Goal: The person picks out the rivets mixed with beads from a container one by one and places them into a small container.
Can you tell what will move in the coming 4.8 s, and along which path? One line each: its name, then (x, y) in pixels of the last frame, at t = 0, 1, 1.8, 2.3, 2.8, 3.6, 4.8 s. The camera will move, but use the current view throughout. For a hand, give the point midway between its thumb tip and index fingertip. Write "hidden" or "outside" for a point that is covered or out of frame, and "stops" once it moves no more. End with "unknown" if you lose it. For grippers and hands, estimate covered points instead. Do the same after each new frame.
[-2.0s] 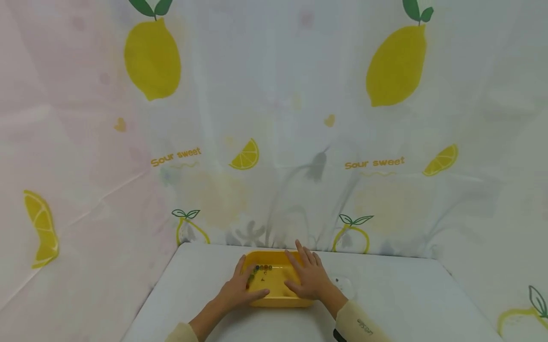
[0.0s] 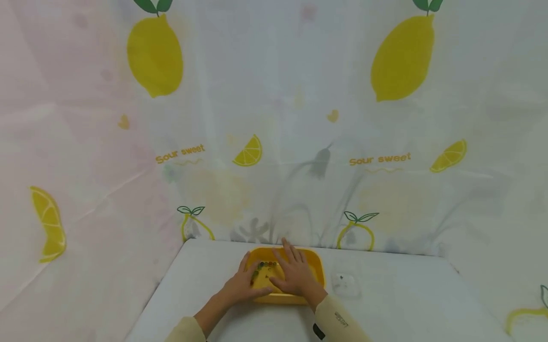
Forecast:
right hand: (267, 264) (263, 265) (260, 277) unknown

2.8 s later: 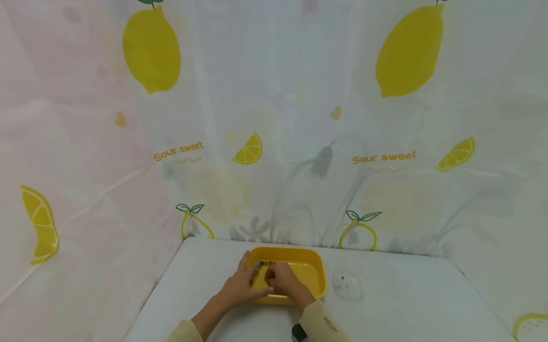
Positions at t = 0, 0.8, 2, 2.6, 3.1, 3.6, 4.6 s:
small metal rivet: hidden hidden hidden (281, 267) (292, 257) (313, 253) (343, 261)
right hand: (262, 283) (262, 282) (266, 280) (276, 270) (287, 259) (308, 255) (340, 261)

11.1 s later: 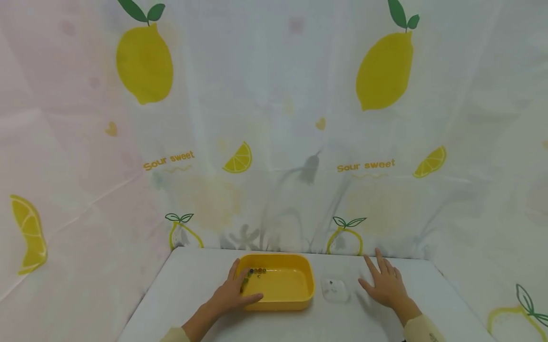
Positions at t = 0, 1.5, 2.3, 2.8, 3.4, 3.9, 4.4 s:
right hand: (358, 269) (320, 258) (283, 263) (265, 265) (256, 277) (254, 281) (254, 283)

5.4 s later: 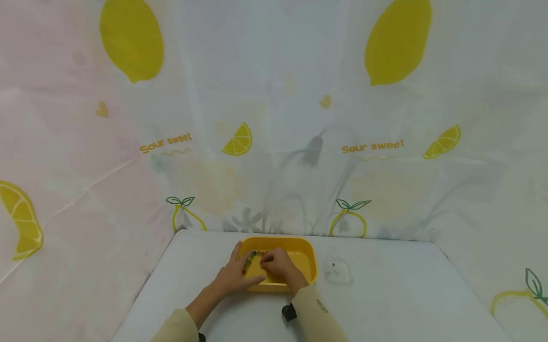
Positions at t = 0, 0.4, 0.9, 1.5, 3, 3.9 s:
small metal rivet: hidden (263, 262) (272, 246) (301, 241) (341, 258) (338, 261)
right hand: (256, 266) (259, 265) (267, 246) (296, 241) (337, 258) (335, 261)

